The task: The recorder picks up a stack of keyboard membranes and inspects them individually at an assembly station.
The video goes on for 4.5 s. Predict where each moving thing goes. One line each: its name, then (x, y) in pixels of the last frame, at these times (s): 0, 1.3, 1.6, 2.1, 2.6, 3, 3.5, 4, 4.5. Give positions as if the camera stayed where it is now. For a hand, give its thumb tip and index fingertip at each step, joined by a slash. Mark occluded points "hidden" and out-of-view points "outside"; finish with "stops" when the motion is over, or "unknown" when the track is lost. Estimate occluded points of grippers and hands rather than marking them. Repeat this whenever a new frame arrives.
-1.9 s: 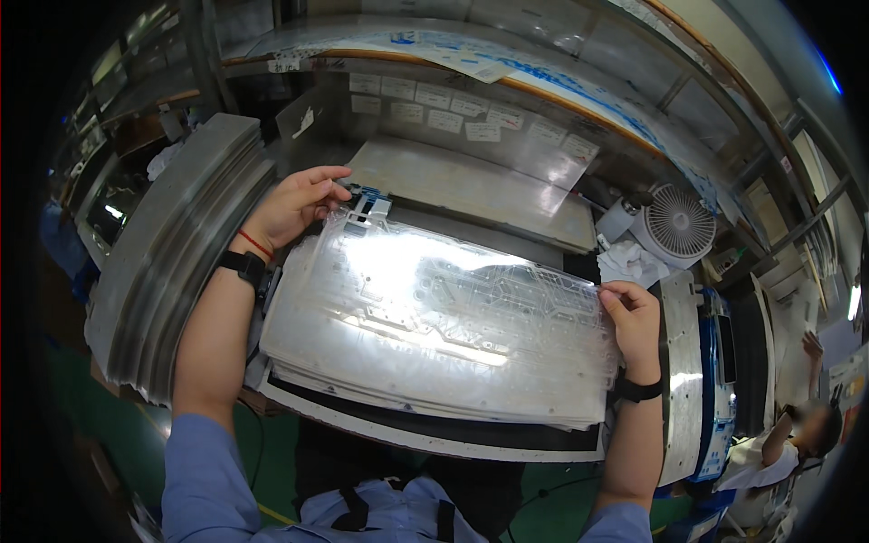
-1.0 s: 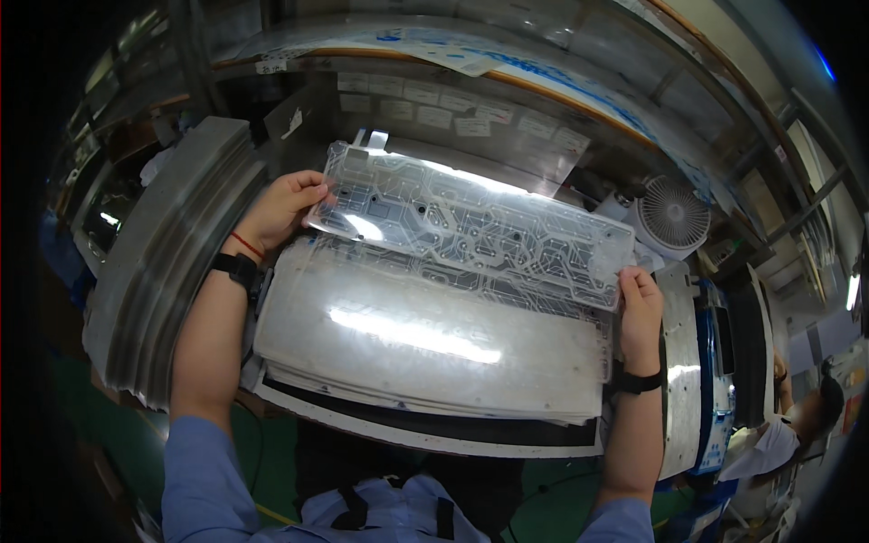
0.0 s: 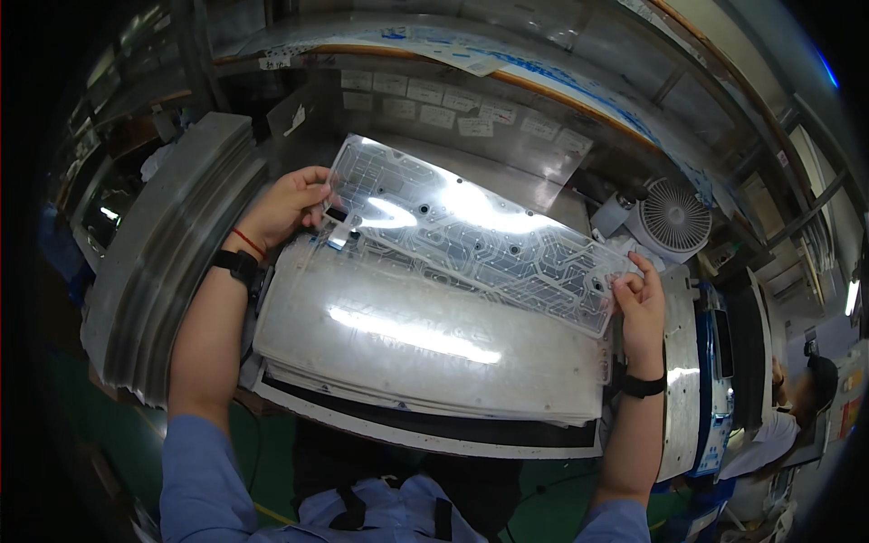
clear keyboard membrane: (448, 307) (471, 224) (479, 208) (474, 241) (474, 238) (466, 184) stops
clear keyboard membrane: hidden (435, 330) (435, 330) (435, 330) (435, 330) (435, 330) (435, 330) (449, 298) (445, 304)
left hand: (328, 185)/(339, 184) (322, 179)/(331, 183) (314, 171)/(322, 178) (327, 183)/(338, 178) (330, 188)/(339, 190) (316, 170)/(328, 162) (318, 171)/(332, 169) (324, 176)/(341, 184) (321, 171)/(336, 177)
right hand: (621, 280)/(628, 254) (618, 276)/(609, 278) (632, 272)/(620, 277) (624, 276)/(627, 257) (624, 277)/(631, 256) (608, 284)/(606, 271) (574, 330)/(582, 314) (592, 303)/(590, 298) (588, 300)/(587, 300)

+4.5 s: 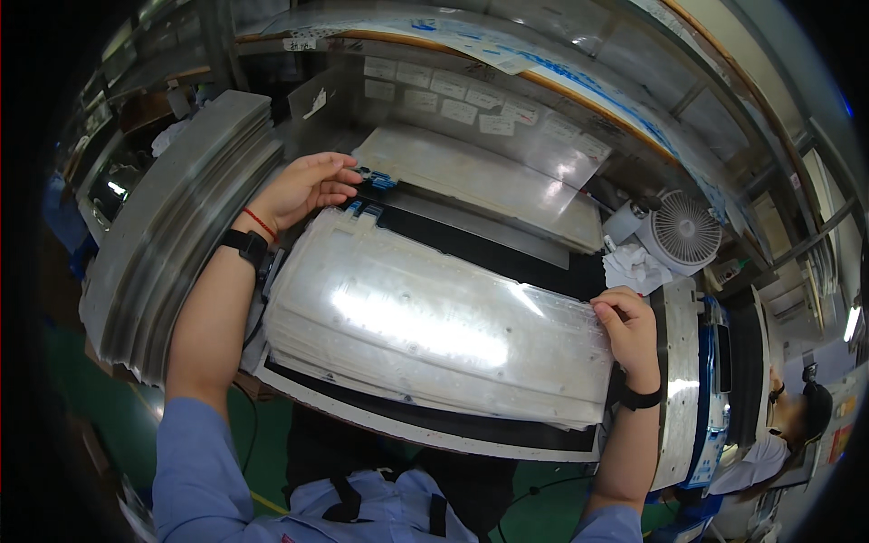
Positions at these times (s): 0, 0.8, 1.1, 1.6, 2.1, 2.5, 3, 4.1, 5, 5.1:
clear keyboard membrane: (454, 300) (469, 234) (487, 209) (487, 237) (483, 233) (485, 181) (485, 181) hidden hidden hidden
clear keyboard membrane: hidden hidden (456, 303) (456, 303) (456, 303) (456, 303) (461, 297) (494, 204) (485, 180) (485, 180)
left hand: (339, 158)/(353, 165) (338, 164)/(345, 169) (330, 149)/(339, 156) (345, 169)/(349, 174) (339, 169)/(344, 172) (329, 148)/(341, 149) (332, 153)/(347, 159) (332, 161)/(343, 168) (330, 149)/(343, 147) (329, 149)/(343, 147)
right hand: (597, 306)/(595, 305) (630, 282)/(620, 283) (638, 283)/(626, 285) (633, 284)/(642, 263) (635, 285)/(639, 265) (601, 305)/(603, 281) (591, 310)/(593, 299) (643, 282)/(631, 281) (602, 303)/(607, 276) (596, 310)/(599, 282)

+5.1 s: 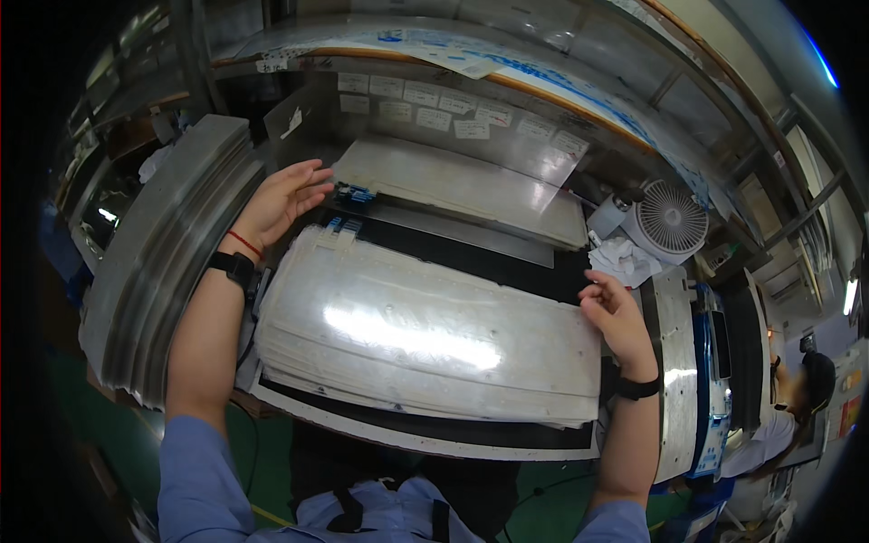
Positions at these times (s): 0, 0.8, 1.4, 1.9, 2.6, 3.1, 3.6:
clear keyboard membrane: (445, 305) (455, 282) (454, 275) (466, 225) (468, 241) (460, 200) (466, 186)
left hand: (309, 166)/(323, 163) (327, 194)/(337, 192) (324, 186)/(332, 185) (321, 179)/(328, 185) (326, 184)/(339, 168) (312, 174)/(322, 166) (313, 172)/(326, 170)
right hand: (584, 306)/(586, 278) (593, 294)/(592, 284) (596, 289)/(594, 279) (615, 275)/(608, 270) (615, 282)/(621, 262) (613, 279)/(617, 258) (579, 311)/(577, 297)

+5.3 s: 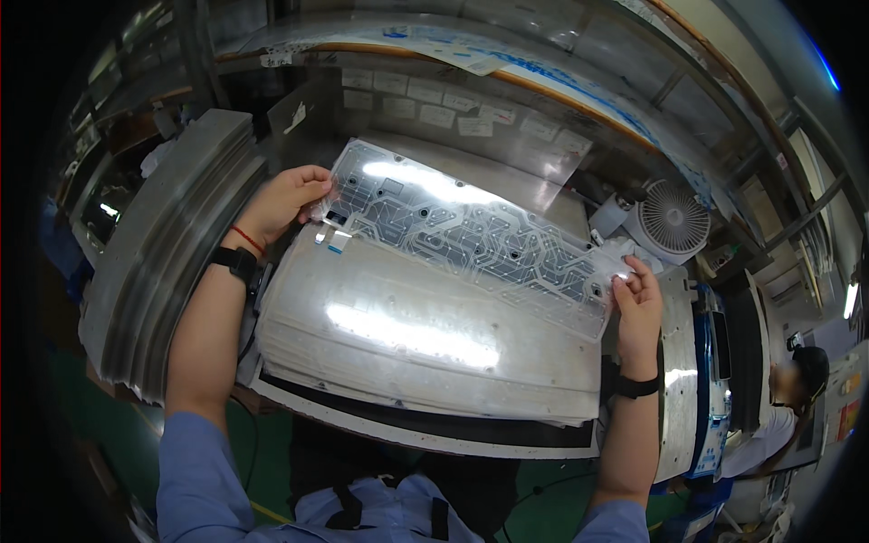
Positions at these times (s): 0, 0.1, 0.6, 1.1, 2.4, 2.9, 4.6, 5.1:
clear keyboard membrane: (470, 239) (471, 239) (467, 182) (467, 182) (467, 182) hidden hidden hidden
clear keyboard membrane: (445, 307) (445, 307) (445, 307) (446, 303) (464, 252) (474, 212) (414, 208) (436, 228)
left hand: (327, 185)/(334, 185) (329, 184)/(334, 186) (312, 163)/(325, 161) (314, 167)/(329, 170) (329, 189)/(335, 193) (310, 164)/(321, 173) (351, 180)/(357, 185) (349, 186)/(354, 193)
right hand: (617, 278)/(626, 257) (617, 281)/(624, 259) (581, 308)/(582, 282) (582, 302)/(581, 291) (618, 274)/(610, 271) (629, 274)/(618, 274) unknown

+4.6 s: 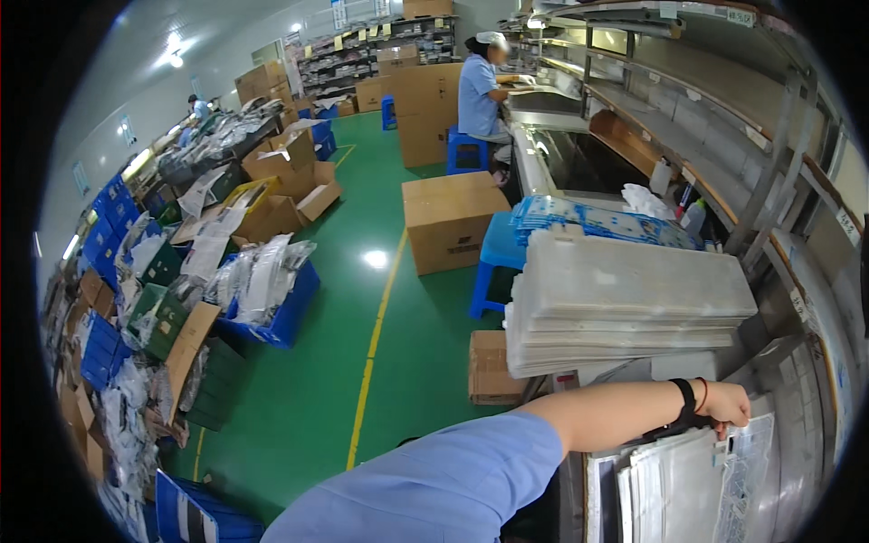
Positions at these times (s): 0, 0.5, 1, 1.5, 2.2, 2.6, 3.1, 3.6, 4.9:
clear keyboard membrane: (744, 489) (737, 513) (750, 533) (776, 508) (776, 508) hidden hidden hidden hidden
clear keyboard membrane: (676, 542) (676, 542) (676, 542) outside (726, 524) (733, 523) (729, 528) (748, 500) (765, 500)
clear keyboard membrane: hidden hidden hidden hidden hidden outside outside outside (717, 535)
left hand: (742, 424)/(738, 429) (737, 426)/(732, 431) (736, 404)/(734, 410) (742, 394)/(741, 400) (740, 411)/(736, 418) (744, 404)/(738, 412) (743, 409)/(741, 413) (741, 396)/(742, 397) (736, 427)/(729, 433)

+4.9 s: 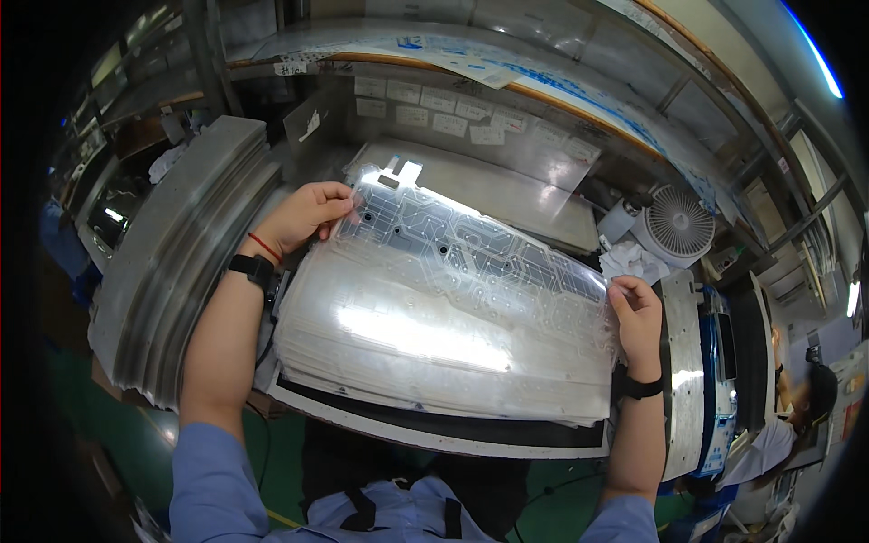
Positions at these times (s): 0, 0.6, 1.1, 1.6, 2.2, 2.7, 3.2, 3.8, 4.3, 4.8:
clear keyboard membrane: (472, 263) (485, 225) (483, 240) (479, 189) (479, 189) (479, 189) (479, 189) hidden hidden hidden
clear keyboard membrane: hidden (460, 308) (460, 308) (460, 308) (460, 307) (469, 284) (474, 258) (489, 221) (484, 241) (478, 192)
left hand: (350, 199)/(356, 208) (334, 179)/(343, 188) (342, 187)/(350, 186) (328, 174)/(339, 169) (332, 177)/(344, 180) (340, 186)/(352, 198) (341, 189)/(348, 194) (319, 162)/(330, 170) (342, 192)/(351, 189) (327, 168)/(340, 164)
right hand: (613, 289)/(613, 280) (631, 280)/(623, 282) (626, 282)/(634, 258) (619, 284)/(621, 265) (595, 303)/(592, 291) (616, 288)/(611, 282) (631, 278)/(624, 273) (649, 277)/(636, 278) (628, 284)/(635, 263) (606, 293)/(605, 275)

